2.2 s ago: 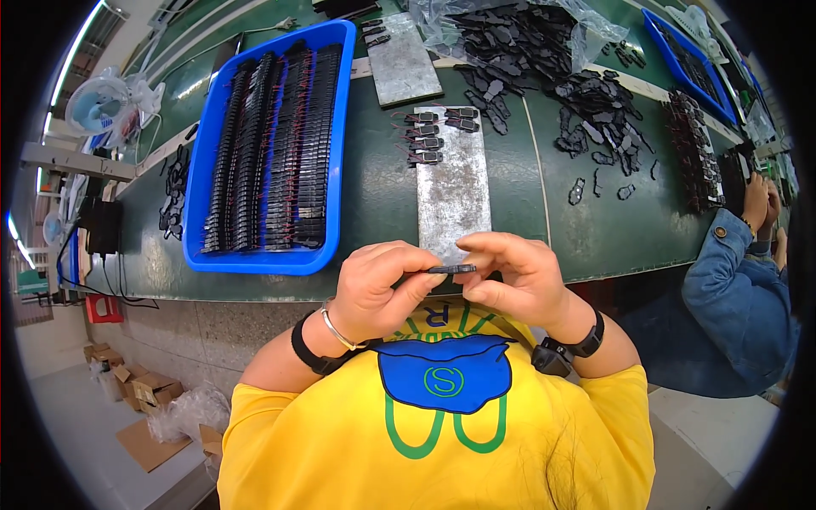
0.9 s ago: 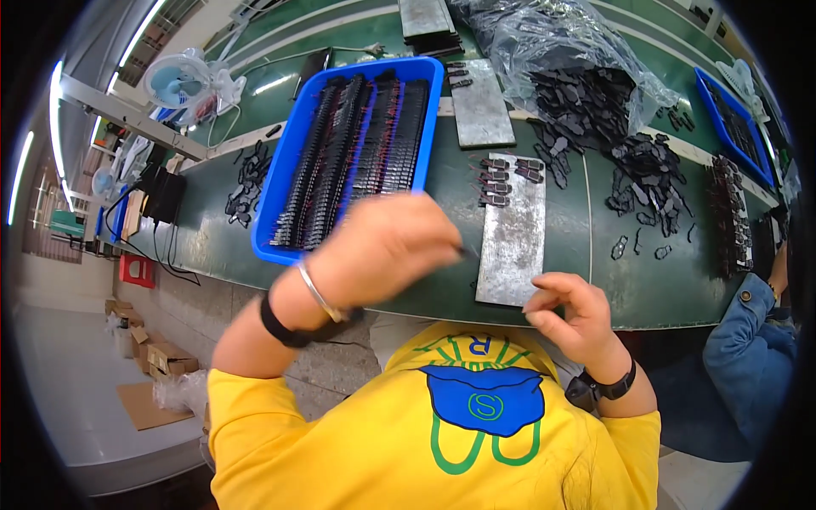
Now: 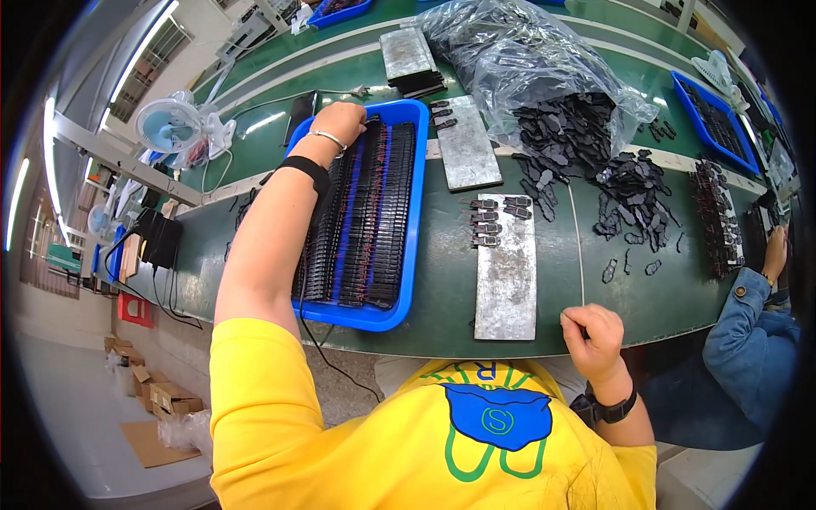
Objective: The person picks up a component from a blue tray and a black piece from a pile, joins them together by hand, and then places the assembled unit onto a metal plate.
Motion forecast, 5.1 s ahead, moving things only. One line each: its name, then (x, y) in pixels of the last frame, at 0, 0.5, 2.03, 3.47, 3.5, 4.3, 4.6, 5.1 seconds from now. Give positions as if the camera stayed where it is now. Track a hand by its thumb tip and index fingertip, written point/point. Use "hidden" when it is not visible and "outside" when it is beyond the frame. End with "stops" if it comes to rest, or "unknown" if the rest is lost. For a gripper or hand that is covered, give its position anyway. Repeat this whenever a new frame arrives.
small black component with wires: (486, 241) (484, 239) (507, 330) (500, 342) (504, 344) (492, 356) (492, 357) (499, 348)
left hand: (361, 128)/(358, 123) (403, 203)/(402, 185) (492, 339)/(500, 330) (487, 329)/(490, 334) (488, 332)/(491, 338) (472, 340)/(473, 345) (472, 342)/(473, 347) (479, 334)/(480, 340)
right hand: (566, 317)/(570, 316) (496, 249)/(495, 234) (508, 336)/(507, 315) (517, 348)/(520, 330) (518, 350)/(524, 331) (608, 278)/(605, 266) (609, 277)/(607, 263) (602, 278)/(603, 266)

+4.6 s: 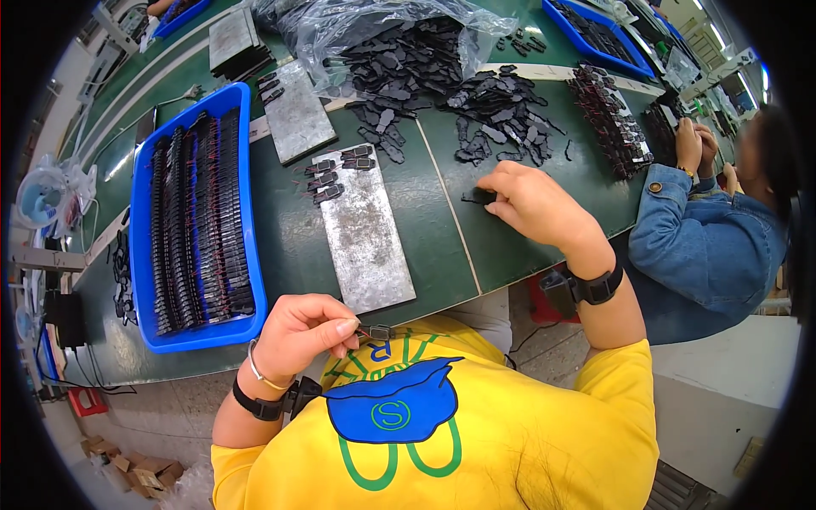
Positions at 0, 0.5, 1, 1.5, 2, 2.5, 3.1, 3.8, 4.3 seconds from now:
small black component with wires: (375, 333) (379, 320) (371, 309) (388, 304) (386, 307) (389, 307) (389, 314) (389, 320) (380, 310)
flat black plastic cover: (482, 195) (477, 201) (428, 278) (389, 315) (385, 316) (386, 315) (385, 312) (391, 319) (391, 312)
left hand: (347, 323)/(352, 327) (352, 311)/(357, 317) (349, 302)/(356, 308) (372, 298)/(379, 305) (368, 303)/(382, 307) (369, 307)/(384, 311) (375, 332)/(372, 322) (385, 336)/(382, 315) (363, 318)/(364, 312)
right hand: (492, 206)/(486, 192) (484, 209)/(481, 196) (438, 288)/(434, 267) (416, 320)/(406, 302) (416, 314)/(403, 297) (415, 314)/(402, 297) (410, 323)/(403, 294) (409, 326)/(410, 313) (395, 327)/(387, 308)

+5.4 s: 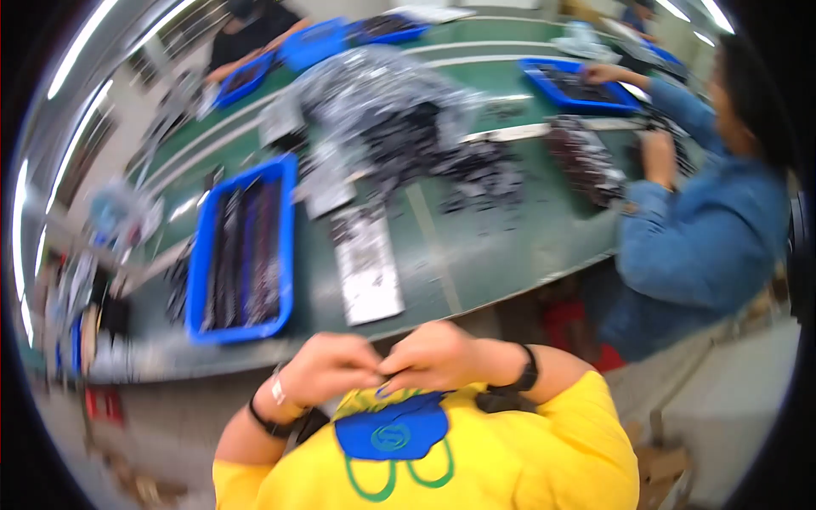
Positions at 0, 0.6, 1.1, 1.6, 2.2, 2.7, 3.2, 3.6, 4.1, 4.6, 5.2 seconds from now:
small black component with wires: (385, 379) (239, 203) (260, 182) hidden hidden hidden hidden hidden hidden hidden hidden
flat black plastic cover: (386, 377) (239, 203) (260, 182) hidden hidden hidden hidden hidden hidden hidden hidden
small black component with wires: (340, 238) (340, 238) (340, 238) (340, 238) (340, 238) (345, 241) (350, 272) (363, 301) (366, 305) (372, 307) (373, 307)
left hand: (376, 384)/(378, 374) (238, 212)/(237, 203) (257, 191)/(252, 189) (239, 191)/(238, 188) (334, 396)/(335, 389) (364, 366)/(366, 358) (347, 344)/(351, 332) (356, 311)/(362, 302) (359, 310)/(364, 306) (367, 319)/(364, 307) (362, 316)/(361, 308)
right hand: (392, 391)/(386, 373) (467, 292)/(462, 286) (477, 289)/(474, 283) (459, 283)/(462, 277) (438, 266)/(438, 260) (355, 246)/(349, 232) (372, 284)/(362, 264) (378, 316)/(369, 293) (379, 319)/(371, 297) stops

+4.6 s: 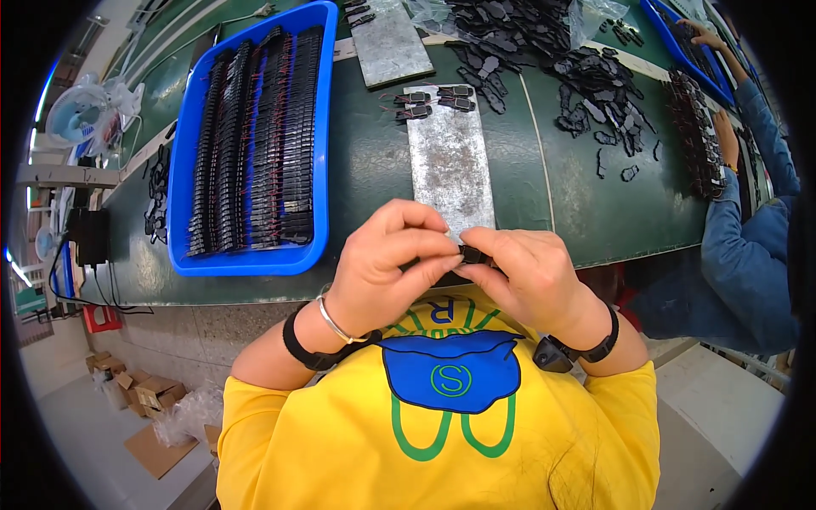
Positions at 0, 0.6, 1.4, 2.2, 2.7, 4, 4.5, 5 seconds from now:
small black component with wires: (472, 255) (472, 253) (464, 258) (466, 256) (459, 273) (447, 254) stops
flat black plastic cover: (630, 173) (630, 173) (630, 173) (630, 173) (630, 173) (630, 173) (630, 177) (578, 209)
left hand: (451, 261)/(453, 246) (443, 253)/(446, 244) (444, 268)/(452, 253) (449, 259)/(454, 239) (443, 259)/(448, 261) (417, 251)/(420, 253) stops
right hand: (471, 269)/(473, 237) (469, 268)/(476, 239) (471, 277)/(474, 254) (470, 274)/(478, 257) (467, 288)/(479, 264) (630, 195)/(645, 179) (617, 179)/(635, 167) (586, 213)/(581, 198)

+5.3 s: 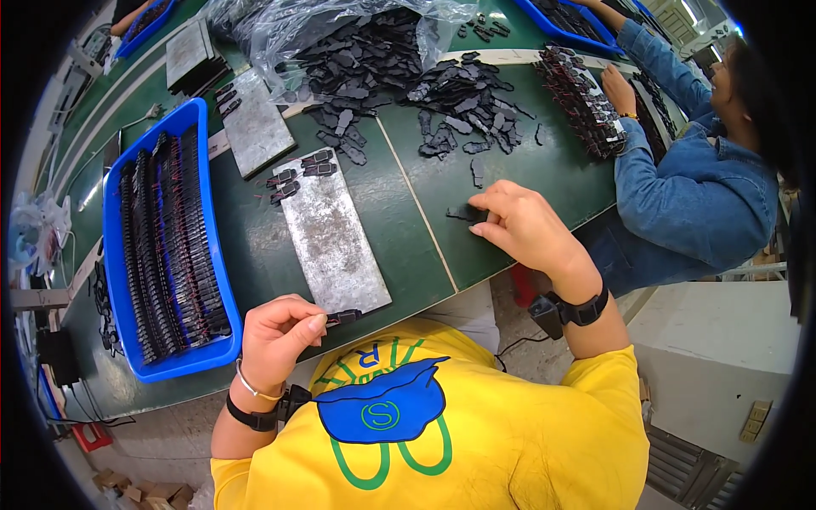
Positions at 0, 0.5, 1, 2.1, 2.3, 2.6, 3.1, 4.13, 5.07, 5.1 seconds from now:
small black component with wires: (343, 317) (348, 312) (348, 298) (356, 314) (357, 317) (347, 322) (353, 330) (340, 336) (298, 330) (289, 332)
flat black plastic cover: (473, 214) (462, 216) (401, 281) (343, 325) (342, 325) (334, 326) (343, 332) (331, 339) (289, 333) (280, 335)
left hand: (320, 320)/(324, 317) (322, 314)/(328, 314) (321, 300)/(330, 301) (337, 315)/(351, 314) (342, 326)/(351, 320) (344, 335)/(338, 322) (347, 340)/(338, 327) (345, 349)/(329, 327) (293, 348)/(299, 333) (280, 345)/(287, 331)
right hand: (480, 222)/(473, 204) (474, 218)/(470, 203) (422, 283)/(415, 261) (379, 322)/(370, 307) (377, 322)/(366, 310) (368, 327)/(357, 312) (366, 336)/(360, 319) (362, 337)/(357, 321) (386, 270)/(389, 281) (397, 259)/(400, 269)

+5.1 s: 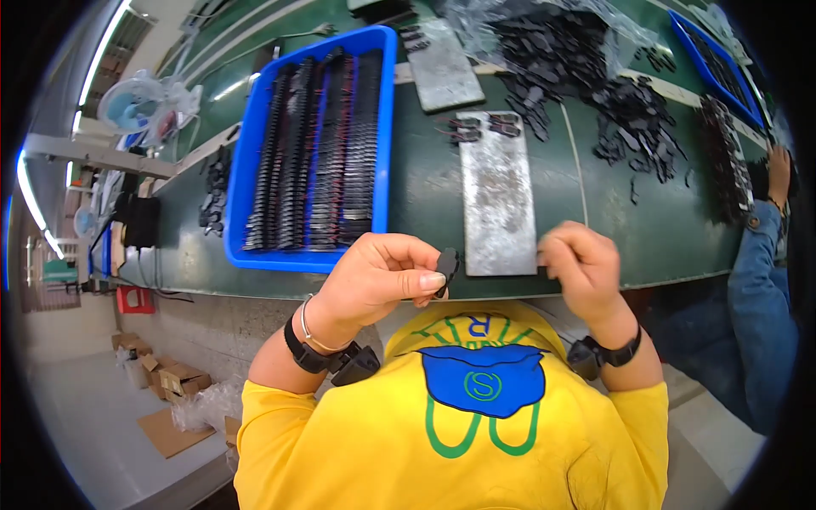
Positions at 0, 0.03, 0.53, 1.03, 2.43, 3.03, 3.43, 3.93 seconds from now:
small black component with wires: (446, 268) (438, 266) (330, 78) (341, 61) hidden hidden hidden hidden
flat black plastic cover: (447, 265) (439, 263) (330, 78) (341, 61) hidden hidden hidden hidden
small black component with wires: (467, 135) (467, 135) (467, 135) (467, 135) (499, 261) (505, 275) (496, 273) (497, 265)
left hand: (436, 283)/(445, 272) (425, 275)/(435, 265) (326, 89)/(325, 80) (333, 72)/(329, 67) (480, 266)/(486, 249) (484, 280)/(494, 269) (481, 276)/(489, 264) (488, 266)/(492, 253)
right hand: (542, 245)/(540, 257) (554, 240)/(551, 250) (566, 247)/(571, 251) (565, 244)/(570, 249) (508, 270)/(508, 252) (506, 285)/(507, 260) (509, 284)/(509, 267) (518, 276)/(517, 264)

